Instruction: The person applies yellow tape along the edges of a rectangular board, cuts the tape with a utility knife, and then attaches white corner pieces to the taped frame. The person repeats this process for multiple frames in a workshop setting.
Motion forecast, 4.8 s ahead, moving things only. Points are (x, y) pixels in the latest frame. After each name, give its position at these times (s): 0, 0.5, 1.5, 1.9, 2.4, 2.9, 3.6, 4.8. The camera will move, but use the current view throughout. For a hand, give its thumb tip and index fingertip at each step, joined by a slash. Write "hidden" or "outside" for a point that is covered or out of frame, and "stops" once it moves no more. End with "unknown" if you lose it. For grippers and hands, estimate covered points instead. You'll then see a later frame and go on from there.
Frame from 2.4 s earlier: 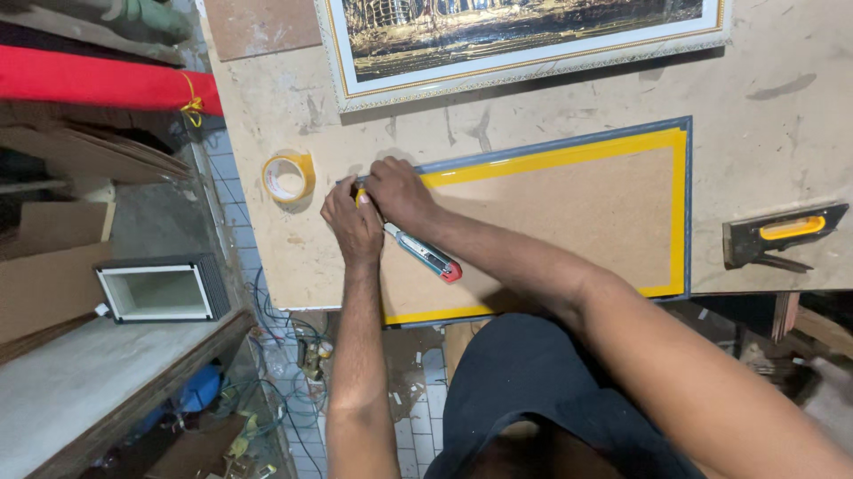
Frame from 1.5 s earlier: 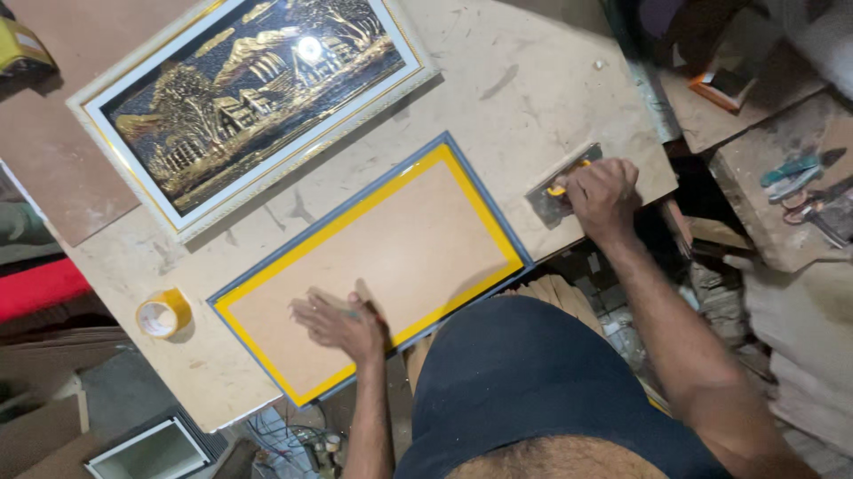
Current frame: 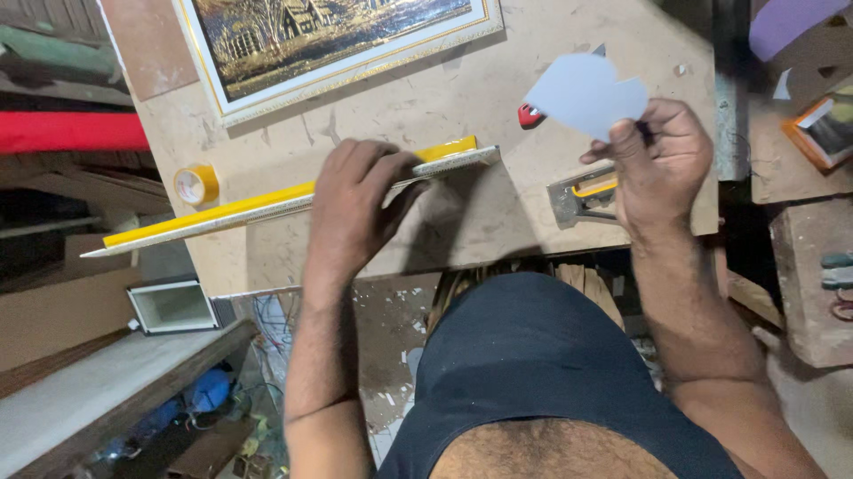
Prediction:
picture frame with yellow-taped back: (293, 202) (321, 180) (305, 230) (336, 214) (335, 206) (324, 207) (315, 211) (251, 345)
black and yellow staple gun: (589, 197) (589, 197) (589, 197) (589, 197) (589, 197) (549, 208) (474, 215) (310, 424)
white paper corner piece: (586, 96) (479, 125) (489, 227) (478, 216) (475, 195) (480, 195) (482, 194) hidden
left hand: (423, 187)/(411, 159) (461, 141)/(446, 100) (394, 261)/(392, 211) (368, 282)/(374, 246) (476, 233)/(468, 186) (483, 217)/(473, 200) (483, 213)/(476, 197) (228, 399)/(201, 387)
right hand: (622, 125)/(626, 118) (505, 137)/(522, 123) (490, 243)/(504, 213) (497, 224)/(486, 217) (491, 205)/(481, 197) (547, 230)/(558, 208) (488, 219)/(514, 221) (419, 195)/(393, 189)

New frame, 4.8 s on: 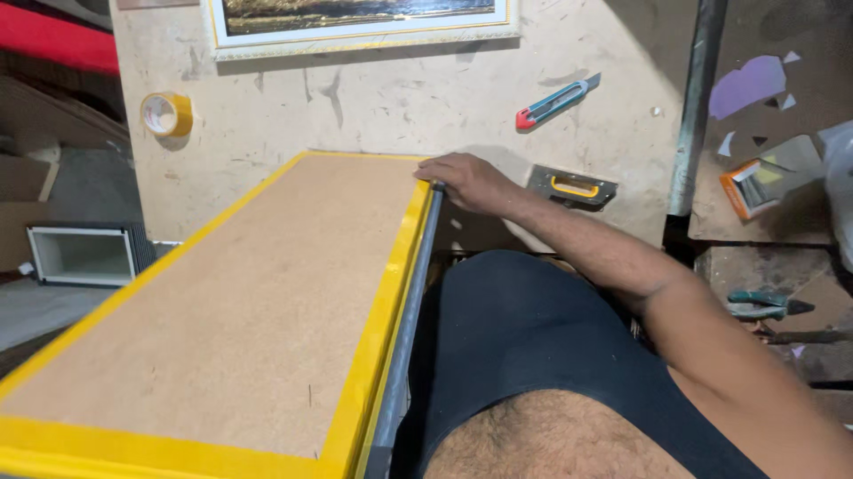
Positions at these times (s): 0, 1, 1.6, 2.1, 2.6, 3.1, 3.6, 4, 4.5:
picture frame with yellow-taped back: (247, 306) (58, 345) (101, 351) (39, 415) (145, 459) (267, 293) (289, 232) (285, 229) (282, 226)
black and yellow staple gun: (573, 189) (573, 189) (573, 189) (573, 189) (573, 189) (573, 189) (573, 189) (479, 214) (464, 232)
white paper corner piece: hidden hidden (383, 87) (214, 198) (372, 398) (419, 318) (411, 227) (402, 228) (400, 226)
left hand: (212, 363)/(174, 347) (263, 256)/(170, 245) (261, 274)/(113, 246) (187, 298)/(60, 292) (351, 444)/(300, 439) (337, 413)/(328, 352) (406, 278)/(397, 237) (410, 247)/(397, 232) (406, 245)/(395, 232)

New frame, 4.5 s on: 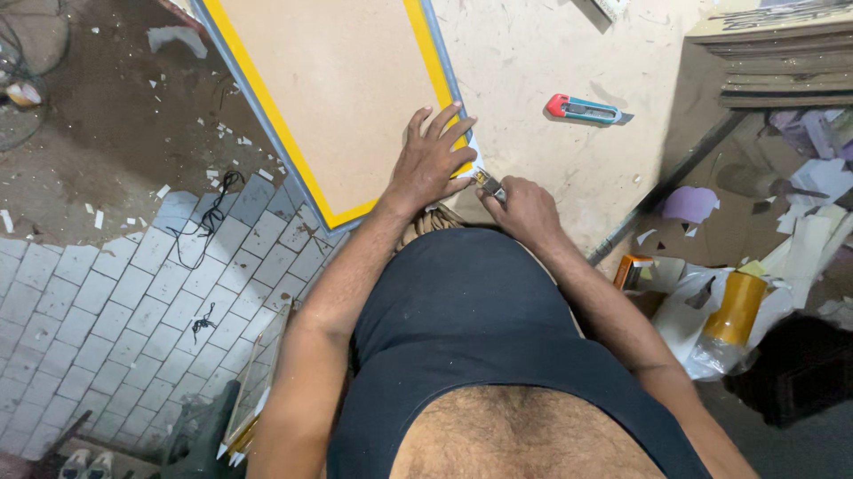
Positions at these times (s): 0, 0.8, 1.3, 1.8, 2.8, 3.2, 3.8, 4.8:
picture frame with yellow-taped back: (327, 67) (338, 57) (328, 53) (423, 63) (656, 120) (706, 88) (717, 109) (496, 132)
black and yellow staple gun: (490, 185) (543, 186) (596, 196) stops
white paper corner piece: (475, 160) (478, 162) hidden hidden hidden hidden hidden (663, 108)
white paper corner piece: hidden hidden hidden hidden (771, 196) (764, 155) (773, 143) (607, 239)
left hand: (467, 182)/(467, 162) (359, 122)/(308, 86) (310, 115)/(253, 86) (433, 78)/(390, 68) (712, 225)/(742, 209) (745, 184)/(797, 150) (780, 154)/(808, 128) (458, 199)/(498, 167)
right hand: (482, 194)/(507, 200) (521, 205)/(549, 195) (486, 190)/(483, 159) (688, 192)/(736, 187) (743, 196)/(744, 192) (752, 188)/(764, 186) (734, 160)/(770, 163) (614, 246)/(626, 240)

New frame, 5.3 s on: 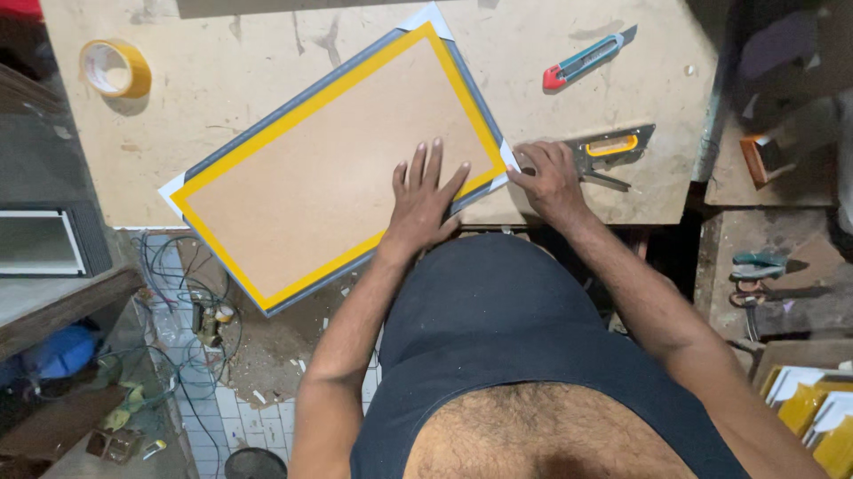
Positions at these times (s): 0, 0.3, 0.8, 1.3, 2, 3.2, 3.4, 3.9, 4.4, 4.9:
picture frame with yellow-taped back: (340, 162) (336, 158) (331, 149) (328, 157) (323, 156) (417, 221) (470, 258) (566, 462) outside outside
black and yellow staple gun: (610, 149) (610, 149) (542, 189) (535, 190) (591, 167) (588, 156) stops
white paper corner piece: (171, 192) (174, 184) (171, 179) (171, 185) (153, 186) hidden hidden hidden hidden outside
white paper corner piece: (431, 19) (432, 21) (439, 24) (449, 29) (419, 12) hidden hidden hidden hidden hidden
white paper corner piece: hidden hidden hidden hidden hidden hidden (811, 10) (745, 87) (680, 239) outside
left hand: (460, 221)/(466, 167) (503, 188)/(504, 162) (505, 184)/(504, 162) (509, 186)/(508, 163) (229, 230)/(190, 242) unknown
right hand: (522, 178)/(511, 171) (535, 186)/(543, 157) (538, 198)/(554, 196) (517, 195)/(542, 194) (499, 187)/(521, 159) (741, 51)/(745, 36) (788, 27)/(791, 16) (846, 95)/outside (701, 180)/(817, 64) outside

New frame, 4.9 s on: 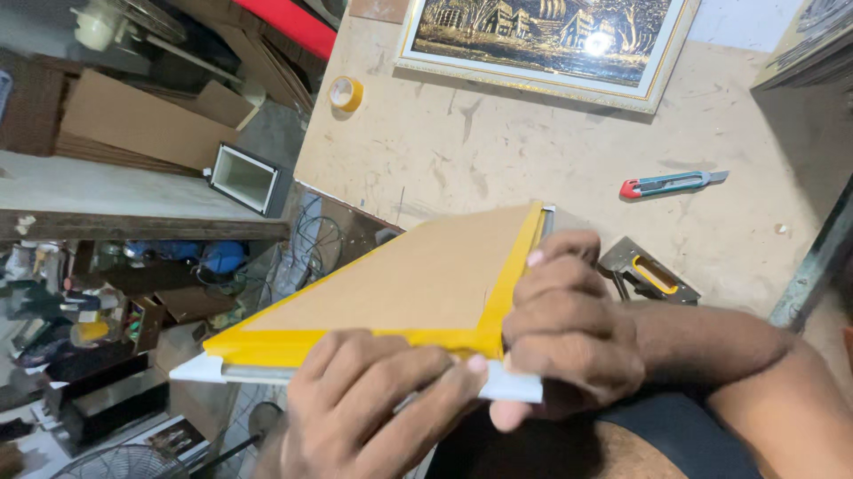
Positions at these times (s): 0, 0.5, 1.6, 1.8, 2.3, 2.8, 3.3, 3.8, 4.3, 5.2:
picture frame with yellow-taped back: (407, 293) (406, 266) (401, 203) (399, 201) (402, 200) (403, 201) (385, 201) (422, 171) (478, 223) outside
black and yellow staple gun: (650, 275) (650, 275) (584, 273) (565, 272) (535, 268) (546, 269) (576, 261) (653, 202) stops
white paper corner piece: (197, 370) (308, 410) (400, 306) (398, 303) (399, 301) (406, 308) (406, 324) (450, 302) (471, 379) hidden
white paper corner piece: hidden (346, 200) hidden hidden hidden hidden (299, 164) (310, 137) (360, 161) hidden
white paper corner piece: hidden (440, 146) hidden hidden hidden hidden hidden (395, 64) hidden hidden
white paper corner piece: (510, 385) (517, 349) (499, 246) (499, 244) (499, 243) (505, 242) (498, 253) (552, 215) (620, 333) hidden
left hand: (450, 373)/(457, 353) (410, 400)/(425, 330) (498, 266)/(493, 248) (497, 265)/(491, 246) (495, 261)/(492, 244) (503, 261)/(498, 243) (369, 250)/(345, 253) (394, 213)/(404, 208) (435, 267)/(439, 264) outside
right hand: (498, 419)/(520, 348) (519, 365)/(535, 340) (559, 288)/(579, 273) (543, 278)/(561, 274) (507, 268)/(530, 268) (514, 267)/(539, 269) (536, 284)/(549, 265) (522, 358)/(538, 353) (511, 458)/(521, 463) outside

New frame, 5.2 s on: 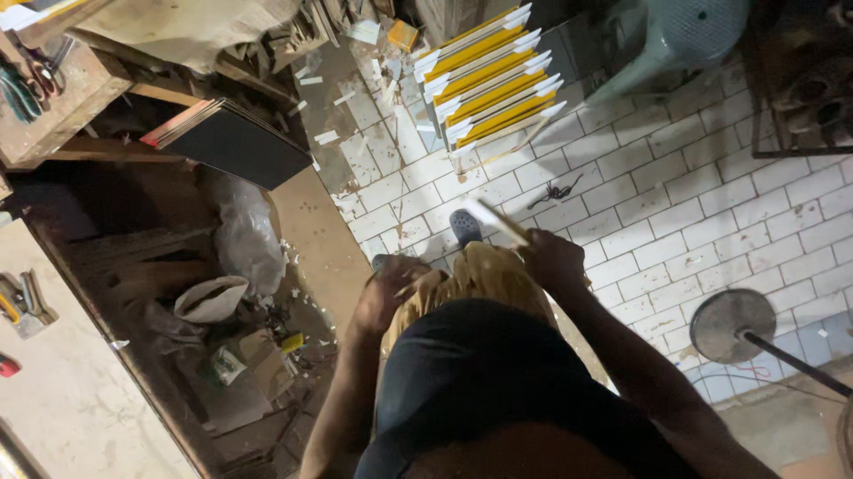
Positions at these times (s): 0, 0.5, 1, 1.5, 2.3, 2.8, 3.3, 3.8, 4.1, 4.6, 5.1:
picture frame with yellow-taped back: (533, 250) (530, 129) (513, 110) (505, 93) (505, 93) hidden hidden hidden hidden hidden hidden
left hand: (384, 270)/(405, 257) (355, 313)/(363, 308) (364, 308)/(379, 304) (379, 310)/(374, 299) (259, 331)/(256, 326) (244, 356)/(243, 348) (158, 456)/(153, 452) outside outside outside outside
right hand: (517, 244)/(531, 239) (531, 125)/(544, 135) (503, 91)/(512, 98) (445, 168)/(455, 162) (410, 89)/(413, 82) outside (77, 325)/(60, 318) outside outside outside outside

